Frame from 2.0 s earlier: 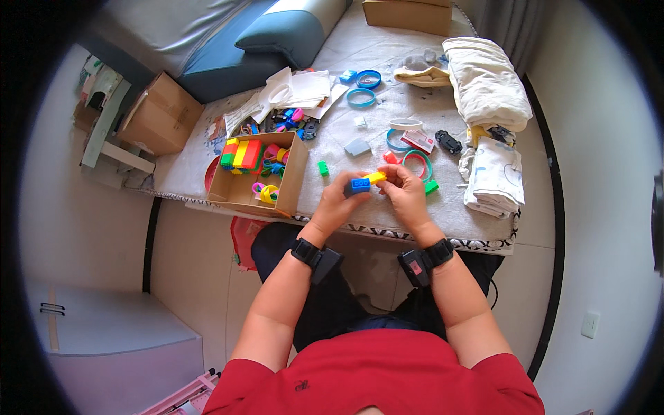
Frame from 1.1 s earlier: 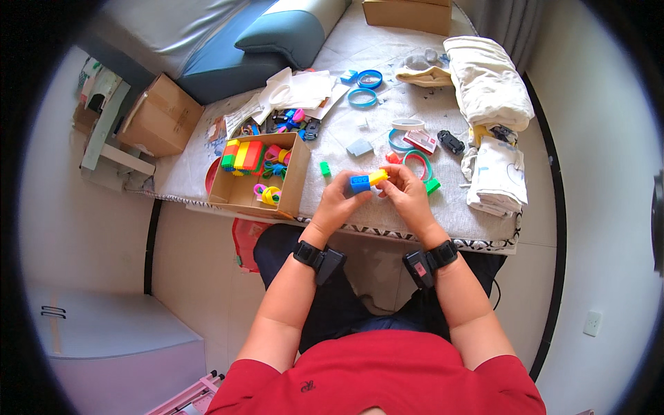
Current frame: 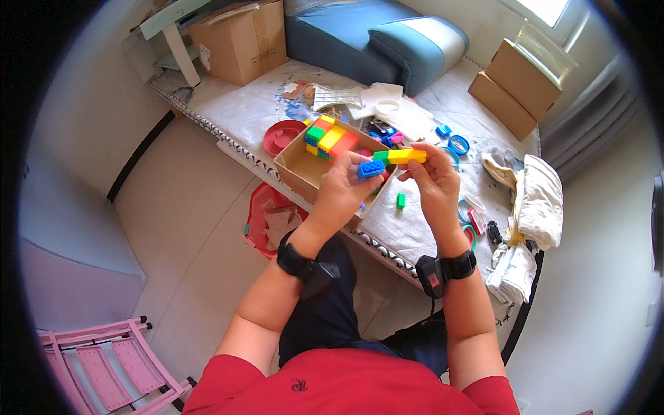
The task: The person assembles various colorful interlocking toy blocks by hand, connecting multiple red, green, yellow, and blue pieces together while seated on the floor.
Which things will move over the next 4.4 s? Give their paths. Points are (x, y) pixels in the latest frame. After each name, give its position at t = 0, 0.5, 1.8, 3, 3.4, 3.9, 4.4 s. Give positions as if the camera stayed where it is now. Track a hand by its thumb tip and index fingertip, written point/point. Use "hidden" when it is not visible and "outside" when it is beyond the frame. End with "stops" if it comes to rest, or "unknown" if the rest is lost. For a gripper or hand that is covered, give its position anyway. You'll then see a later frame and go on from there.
blue toy block stack: (370, 168) (305, 143) (319, 137) (337, 148) (419, 205) (422, 216) (422, 219)
yellow and green block stack: (400, 157) (323, 159) stops
small green toy block: (400, 200) (400, 200) (400, 200) (400, 200) (422, 210) (447, 222) (448, 216)
left hand: (379, 177)/(368, 163) (310, 147)/(300, 140) (328, 145)/(316, 136) (340, 158)/(334, 145) (420, 218)/(418, 200) (422, 225)/(419, 219) (423, 229)/(422, 220)
right hand: (410, 163)/(411, 145) (340, 168)/(332, 159) (417, 186)/(406, 179) (422, 177)/(409, 167) (401, 215)/(400, 199) (437, 229)/(440, 214) (438, 221)/(444, 215)

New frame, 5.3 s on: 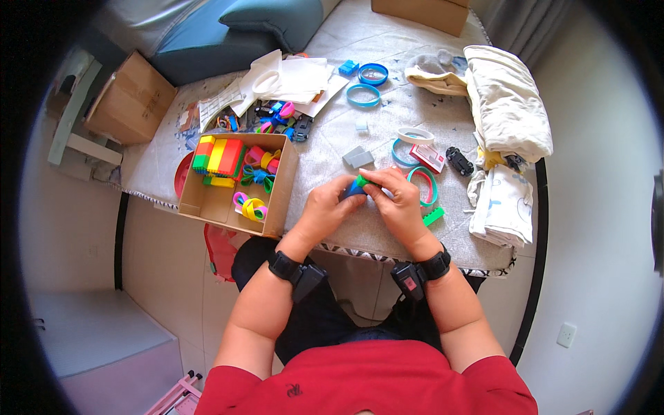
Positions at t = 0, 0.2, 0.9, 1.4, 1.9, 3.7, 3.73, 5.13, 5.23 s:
blue toy block stack: (353, 190) (352, 189) (354, 187) (347, 179) (215, 156) (183, 217) (183, 216) (310, 201) (318, 200)
small green toy block: (361, 181) (358, 180) (358, 179) (344, 169) (206, 143) (181, 207) (181, 206) (319, 192) (328, 190)
red toy block: hidden hidden hidden hidden hidden (225, 143) (227, 144) (344, 179) (355, 187)
left hand: (363, 200)/(360, 184) (361, 197)/(357, 185) (365, 195)/(358, 187) (360, 182)/(350, 166) (222, 150)/(211, 144) (189, 211)/(179, 208) (189, 211)/(179, 208) (322, 206)/(309, 186) (333, 205)/(322, 184)
right hand: (367, 189)/(364, 173) (365, 188)/(362, 171) (372, 192)/(360, 168) (370, 185)/(346, 157) (294, 152)/(307, 114) (249, 152)/(235, 155) (249, 152)/(234, 157) (342, 191)/(335, 168) (355, 197)/(349, 178)

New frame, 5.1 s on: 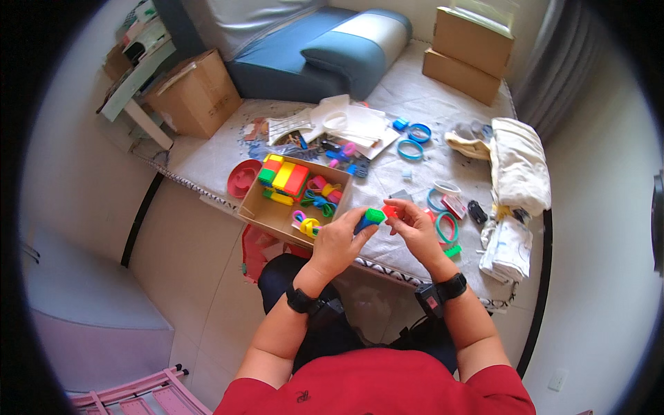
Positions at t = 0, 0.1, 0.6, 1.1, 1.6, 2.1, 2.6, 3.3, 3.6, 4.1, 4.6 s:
blue toy block stack: (364, 222) (372, 222) (387, 228) (388, 228) (393, 223) (397, 210) (310, 145) (321, 165) (332, 176) (406, 225) (415, 242)
small green toy block: (375, 216) (382, 214) (390, 219) (392, 219) (397, 215) (402, 202) (307, 133) (317, 156) (330, 166) (404, 215) (417, 230)
red toy block: (390, 212) (397, 220) (412, 226) (407, 226) (410, 225) hidden hidden hidden hidden hidden (409, 226)
small yellow toy block: hidden hidden hidden hidden hidden hidden hidden (278, 160) (279, 134) (400, 197) (402, 222)
left hand: (373, 228)/(365, 211) (383, 228)/(376, 211) (392, 226)/(390, 210) (394, 229)/(391, 210) (400, 224)/(397, 209) (399, 217)/(396, 185) (284, 148)/(286, 128) (275, 157)/(279, 145) (276, 139)/(275, 118) (400, 198)/(400, 172) (403, 227)/(406, 213)
right hand: (388, 220)/(385, 202) (395, 228)/(393, 212) (410, 232)/(407, 220) (406, 233)/(399, 216) (411, 226)/(406, 211) (401, 209)/(400, 195) (299, 142)/(300, 126) (311, 169)/(310, 154) (322, 181)/(324, 155) (396, 228)/(408, 202) (409, 249)/(417, 222)

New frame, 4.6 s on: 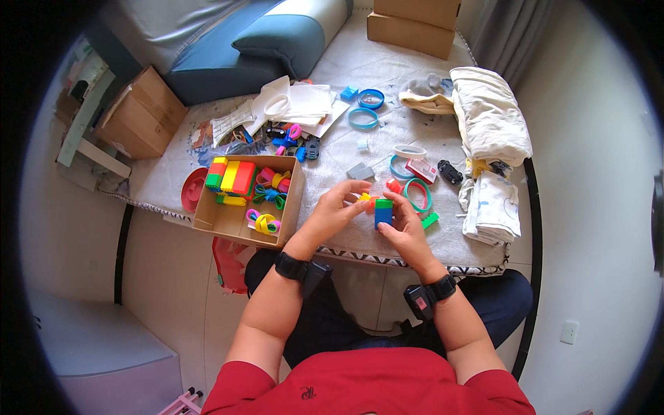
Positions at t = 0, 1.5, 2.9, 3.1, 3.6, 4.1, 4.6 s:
blue toy block stack: (384, 217) (388, 220) (388, 203) (392, 205) (391, 208) (386, 204) (389, 200)
small green toy block: (384, 203) (387, 206) (385, 191) (390, 191) (388, 194) (388, 191) (392, 187)
small yellow toy block: (365, 198) (370, 205) (343, 193) stops
small blue toy block: (301, 154) (301, 154) (301, 154) (301, 154) (328, 171) (356, 189) (368, 209)
left hand: (367, 203)/(368, 187) (375, 210)/(380, 199) (327, 174)/(321, 151) (303, 174)/(304, 153) (297, 161)/(297, 143) (353, 200)/(351, 181) (366, 219)/(370, 199)
right hand: (378, 226)/(382, 195) (385, 208)/(379, 195) (388, 211)/(385, 177) (389, 213)/(391, 181) (388, 215)/(391, 184) (385, 215)/(389, 181) (387, 207)/(393, 179)

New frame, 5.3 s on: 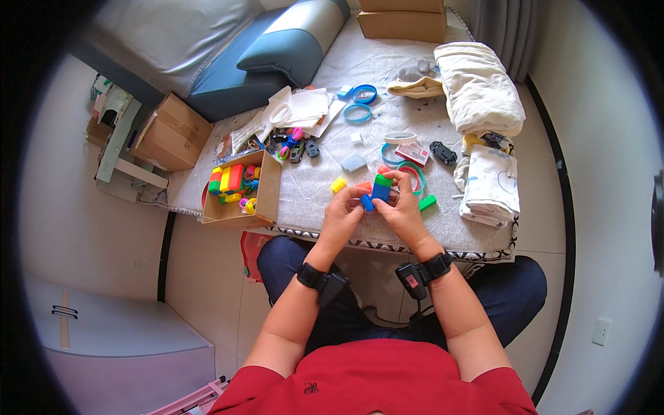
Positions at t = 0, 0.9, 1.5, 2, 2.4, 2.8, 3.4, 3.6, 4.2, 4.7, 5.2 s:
blue toy block stack: (380, 193) (376, 200) (374, 196) (373, 197) (375, 194) (375, 195) (371, 185) (360, 172) (359, 188) stops
small green toy block: (383, 181) (383, 188) (386, 189) (384, 190) (386, 187) (387, 189) (382, 180) (373, 165) (371, 183) stops
small blue toy block: (366, 203) (362, 203) (361, 203) (360, 204) (360, 200) (358, 201) (353, 191) (341, 180) (340, 194) (344, 193) (345, 191)
small blue toy block: hidden hidden hidden hidden hidden hidden hidden hidden (288, 145) (301, 152) (316, 160)
pink and blue band bundle: (293, 138) (293, 138) (293, 138) (293, 138) (293, 138) (293, 138) (293, 138) (293, 138) (331, 152) (328, 168) (328, 168)
tiny blue toy piece: hidden hidden hidden hidden hidden hidden hidden hidden (316, 137) (340, 132) (340, 132)
left hand: (362, 208)/(365, 194) (361, 207)/(364, 193) (362, 206)/(362, 193) (362, 208)/(362, 196) (361, 204)/(362, 189) (360, 201)/(365, 190) (352, 184)/(357, 175) (319, 146)/(310, 135) (338, 157)/(332, 140) (307, 153)/(304, 140) (316, 165)/(315, 155)
right hand: (374, 202)/(384, 177) (375, 196)/(388, 185) (378, 195)/(378, 178) (376, 198)/(377, 180) (380, 196)/(378, 178) (379, 198)/(378, 180) (375, 188)/(375, 170) (366, 174)/(366, 155) (365, 190)/(364, 173) stops

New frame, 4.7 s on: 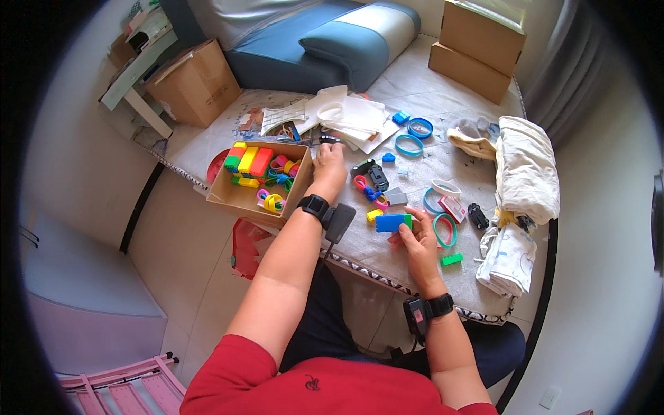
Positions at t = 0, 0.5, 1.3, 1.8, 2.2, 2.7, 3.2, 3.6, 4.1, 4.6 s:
blue toy block stack: (395, 223) (395, 221) (401, 221) (400, 224) (400, 227) (396, 229) (397, 228) (401, 205) (386, 133) (391, 159)
small green toy block: (408, 222) (408, 222) (414, 226) (415, 228) (414, 229) (409, 231) (409, 230) (414, 206) (397, 130) (401, 157)
small blue toy block: (381, 224) (381, 221) (388, 217) (387, 221) (388, 225) (385, 227) (386, 226) (388, 203) (375, 135) (379, 161)
small blue toy block: (344, 162) (361, 179) (378, 218) (380, 219) (380, 221) (377, 224) (379, 224) (377, 199) (362, 134) (366, 157)
left hand: (339, 161)/(340, 147) (355, 183)/(357, 171) (373, 220)/(381, 203) (380, 226)/(381, 212) (380, 227)/(380, 214) (377, 231)/(377, 219) (380, 231)/(380, 218) (391, 207)/(392, 191) (380, 131)/(376, 124) (384, 158)/(379, 149)
right hand: (401, 226)/(404, 210) (401, 226)/(405, 211) (401, 226)/(409, 211) (402, 228)/(404, 220) (400, 228)/(402, 220) (397, 232)/(396, 224) (396, 231)/(396, 223) (409, 215)/(414, 198) (410, 134)/(408, 125) (399, 137)/(396, 129)

